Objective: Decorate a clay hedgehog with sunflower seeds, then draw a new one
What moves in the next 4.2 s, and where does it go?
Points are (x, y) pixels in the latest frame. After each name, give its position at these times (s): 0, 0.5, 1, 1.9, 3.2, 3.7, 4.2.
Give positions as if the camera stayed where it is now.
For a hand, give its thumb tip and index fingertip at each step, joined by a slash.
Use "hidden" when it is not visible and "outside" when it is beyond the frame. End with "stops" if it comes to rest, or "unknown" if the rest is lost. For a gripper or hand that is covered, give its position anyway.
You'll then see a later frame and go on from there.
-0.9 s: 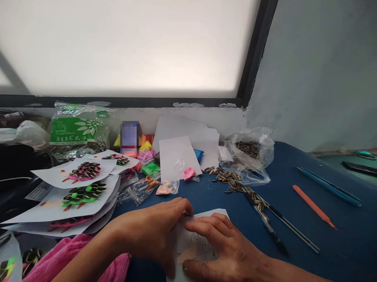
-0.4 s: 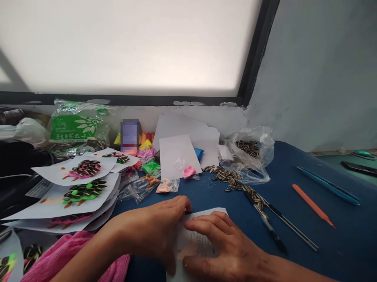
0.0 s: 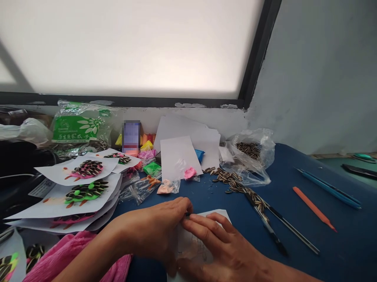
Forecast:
right hand: (192, 265)/(176, 257) (195, 269)/(178, 256) (197, 271)/(178, 258) (196, 271)/(188, 253) outside/(179, 244) (202, 276)/(184, 256) (204, 275)/(194, 265)

